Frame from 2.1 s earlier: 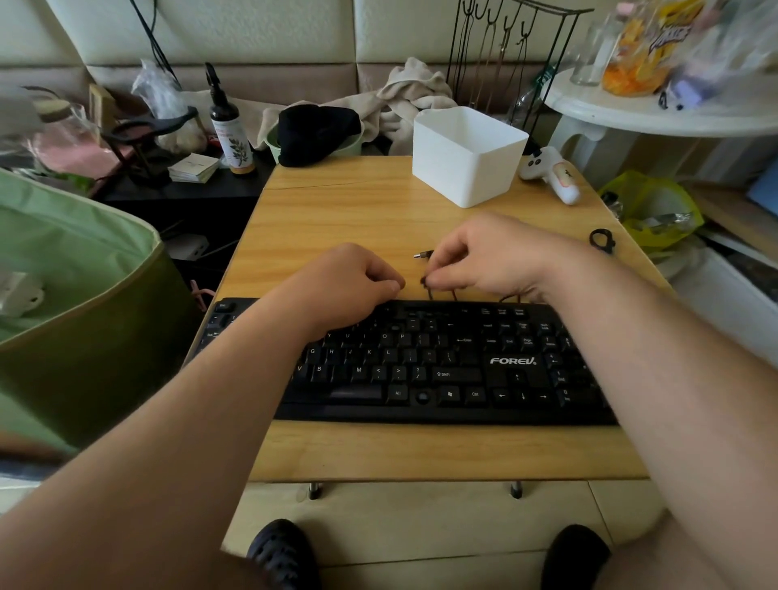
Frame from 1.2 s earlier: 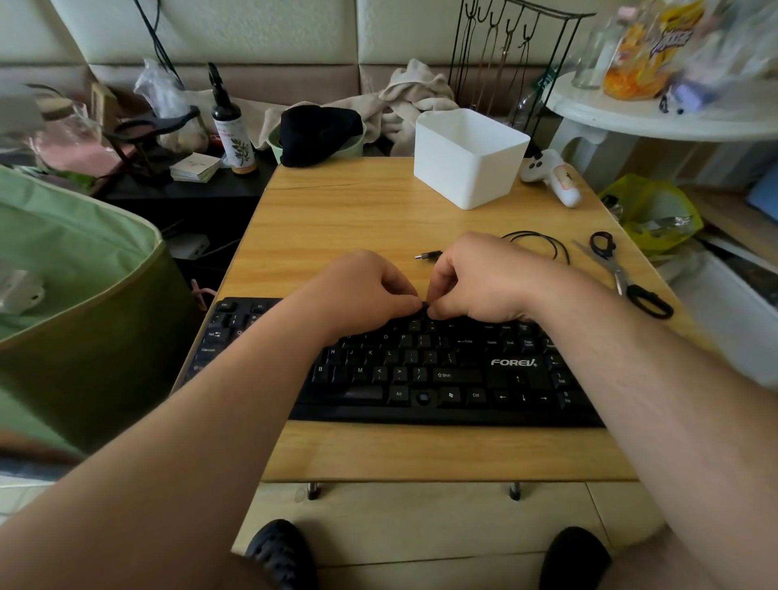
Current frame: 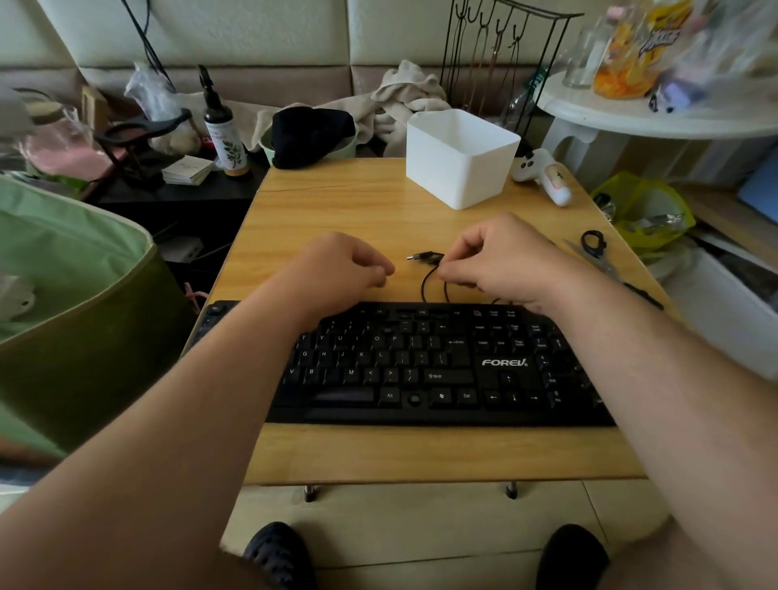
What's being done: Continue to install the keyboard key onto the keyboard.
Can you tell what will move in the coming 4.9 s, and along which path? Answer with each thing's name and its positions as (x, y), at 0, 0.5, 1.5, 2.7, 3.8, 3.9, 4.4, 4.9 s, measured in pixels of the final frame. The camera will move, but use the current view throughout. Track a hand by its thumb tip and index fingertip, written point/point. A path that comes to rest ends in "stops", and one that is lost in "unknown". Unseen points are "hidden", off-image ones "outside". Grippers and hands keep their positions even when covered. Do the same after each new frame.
black keycap: hidden hidden (403, 308) (435, 262) (456, 300) (452, 297) (433, 303) (417, 310)
left hand: (381, 271)/(397, 272) (357, 266)/(370, 261) (393, 294)/(406, 298) (421, 259)/(440, 283) (302, 303)/(292, 301) (303, 303)/(292, 302) (333, 293)/(313, 297) (388, 293)/(368, 296)
right hand: (436, 273)/(443, 273) (459, 270)/(455, 266) (434, 312)/(406, 317) (435, 260)/(427, 257) (454, 309)/(453, 297) (451, 306)/(449, 295) (433, 312)/(433, 301) (413, 316)/(413, 310)

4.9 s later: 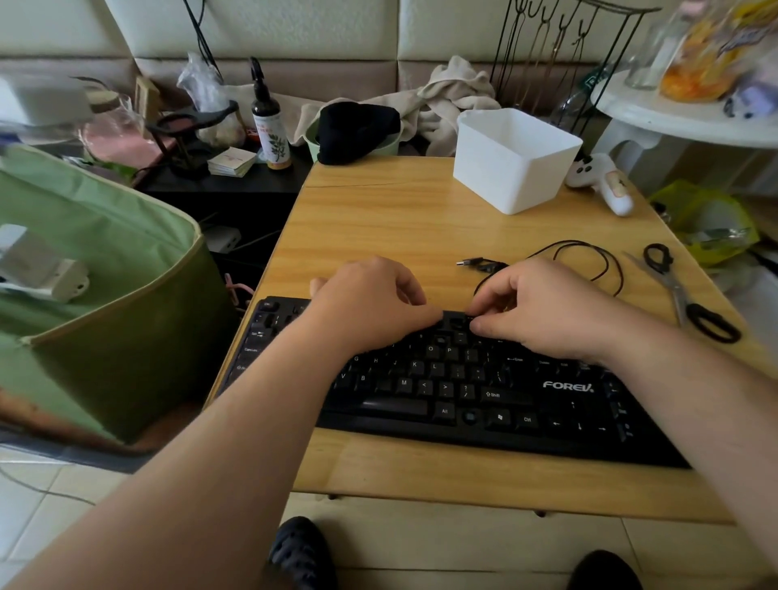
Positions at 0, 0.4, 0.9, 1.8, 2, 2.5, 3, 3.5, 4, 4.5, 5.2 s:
black keycap: hidden hidden hidden (537, 280) (537, 280) (538, 279) (521, 293) (508, 297) (509, 273) (518, 271) (515, 280)
left hand: (441, 300)/(419, 302) (450, 311)/(442, 313) (459, 314)/(446, 313) (451, 279)/(470, 284) (414, 269)/(460, 256) (442, 266)/(472, 265) (450, 263)/(477, 269) (453, 267)/(480, 267) (495, 273)/(513, 259) (512, 279)/(521, 258) (499, 279)/(499, 245)
right hand: (466, 326)/(467, 320) (454, 327)/(461, 318) (456, 328)/(457, 322) (551, 265)/(541, 257) (543, 275)/(535, 264) (533, 287)/(527, 267) (514, 295)/(518, 288) (513, 301)/(504, 279) (513, 272)/(511, 273) (528, 267)/(529, 260) (519, 292)/(517, 267)

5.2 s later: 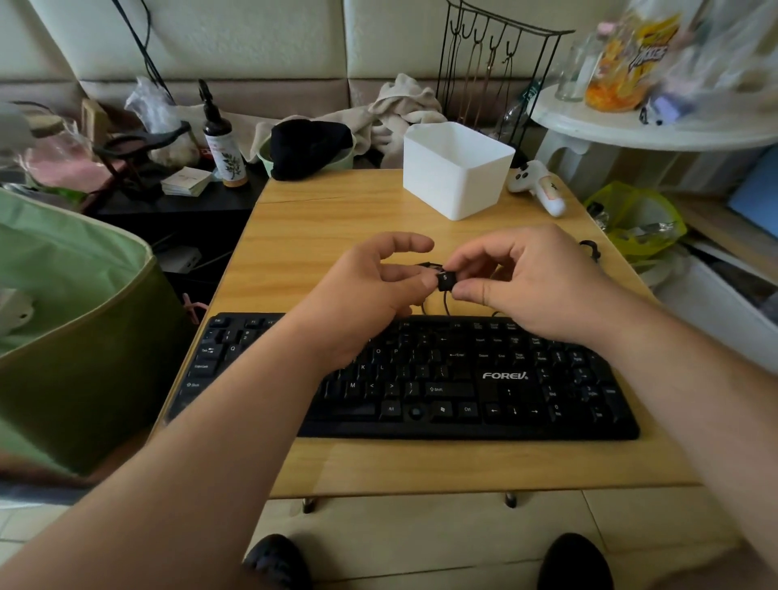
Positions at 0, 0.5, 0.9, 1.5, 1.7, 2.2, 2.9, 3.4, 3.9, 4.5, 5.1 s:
black keycap: (446, 281) (520, 301) (590, 368) (567, 367) (566, 364) (562, 367) (572, 367) (567, 365) (565, 371) (561, 360) hidden
left hand: (433, 281)/(432, 249) (502, 301)/(506, 290) (516, 343)/(547, 330) (537, 343)/(549, 328) (541, 345)/(548, 330) (542, 345)/(549, 330) (480, 317)/(497, 308) (479, 318)/(496, 308) (479, 318)/(497, 309) (450, 285)/(460, 274) (435, 268)/(468, 251)
right hand: (451, 291)/(444, 268) (521, 317)/(510, 297) (583, 379)/(573, 359) (563, 378)/(564, 373) (561, 373)/(566, 375) (562, 370)/(567, 373) (571, 378)/(561, 363) (558, 377)/(558, 368) (565, 365)/(577, 382) (552, 362)/(569, 361) (488, 286)/(485, 284)

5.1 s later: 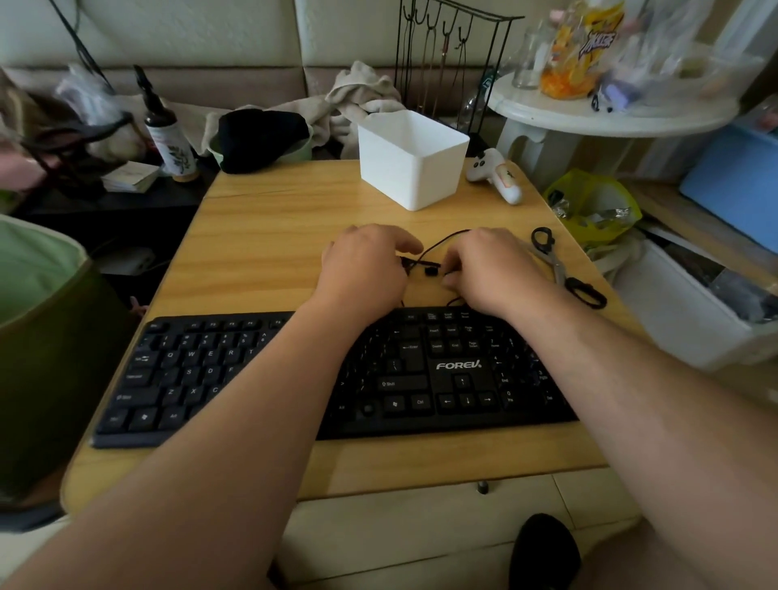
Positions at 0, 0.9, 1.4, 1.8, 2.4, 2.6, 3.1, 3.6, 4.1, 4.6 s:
black keycap: (430, 270) (426, 249) (420, 257) (393, 262) (380, 314) (372, 313) (375, 318) (376, 315) (377, 318) (394, 318)
left hand: (387, 260)/(421, 241) (420, 260)/(410, 242) (402, 261)/(432, 240) (382, 261)/(378, 240) (354, 296)/(360, 292) (363, 299)/(365, 304) (370, 308)/(369, 308) (372, 309)/(369, 309) (327, 299)/(340, 293) (204, 321)/(207, 313)
right hand: (443, 276)/(441, 273) (429, 255)/(418, 241) (420, 270)/(424, 243) (389, 269)/(389, 261) (374, 320)/(379, 313) (372, 324)/(377, 316) (376, 323)/(376, 317) (378, 314)/(376, 313) (372, 314)/(378, 309) (405, 313)/(401, 307)

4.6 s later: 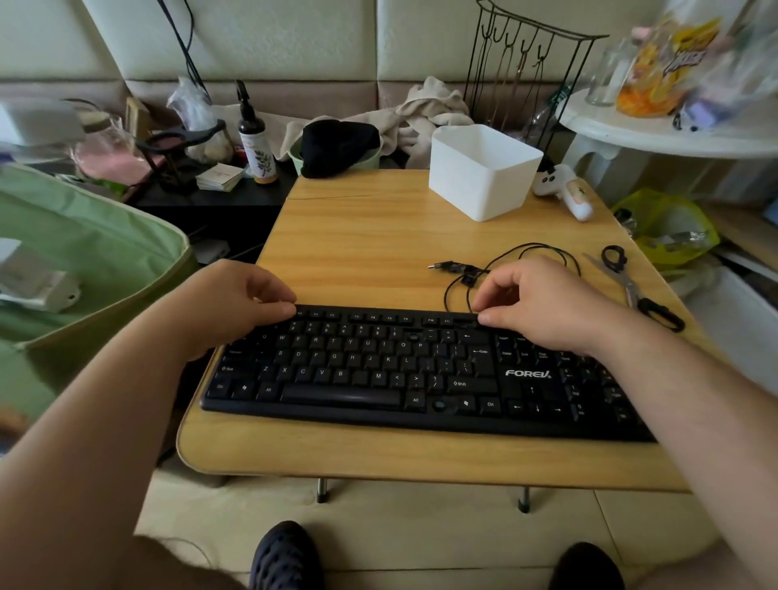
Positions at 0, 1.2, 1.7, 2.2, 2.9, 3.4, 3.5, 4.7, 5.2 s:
black keycap: (463, 322) (463, 322) (463, 322) hidden hidden hidden hidden (440, 327) (435, 325)
left hand: (292, 309)/(295, 302) (332, 304)/(315, 307) (346, 297)/(325, 300) (352, 296)/(340, 296) (333, 291)/(357, 297) (331, 285)/(361, 291) (340, 284)/(369, 289) (422, 320)/(444, 311) (422, 319)/(441, 307)
right hand: (474, 319)/(473, 312) (472, 311)/(469, 306) (462, 309)/(460, 308) (440, 316)/(433, 315) (407, 304)/(394, 299) (459, 310)/(440, 306) (457, 314)/(440, 306) (447, 326)/(434, 323) (466, 323)/(428, 329)

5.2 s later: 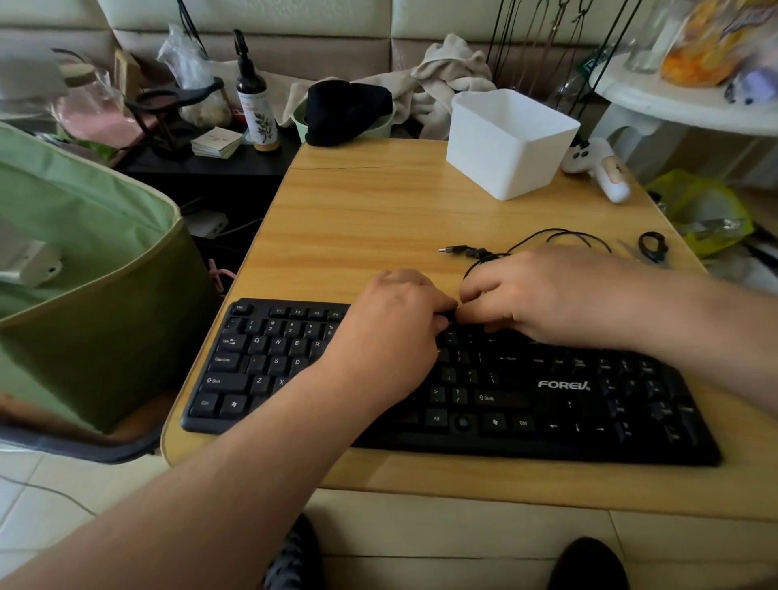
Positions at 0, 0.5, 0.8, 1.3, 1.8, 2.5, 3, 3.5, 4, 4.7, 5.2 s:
black keycap: (453, 316) (443, 315) (445, 316) (448, 315) (466, 276) (482, 321) (485, 326) (487, 329) (486, 326) (488, 327) (475, 323)
left hand: (440, 310)/(462, 297) (436, 315)/(449, 313) (428, 314)/(436, 313) (431, 311)/(447, 308) (484, 289)/(475, 272) (431, 297)/(448, 278) (469, 319)/(491, 316) (473, 331)/(491, 330) (469, 330)/(491, 327) (462, 326)/(499, 320) (418, 301)/(431, 300)
right hand: (490, 316)/(445, 321) (472, 328)/(448, 326) (488, 327)/(473, 318) (471, 339)/(458, 331) (474, 288)/(471, 279) (487, 322)/(478, 317) (508, 341)/(491, 336) (505, 345)/(495, 344) (493, 325)/(494, 307) (497, 328)/(483, 299) (484, 316)/(478, 294)

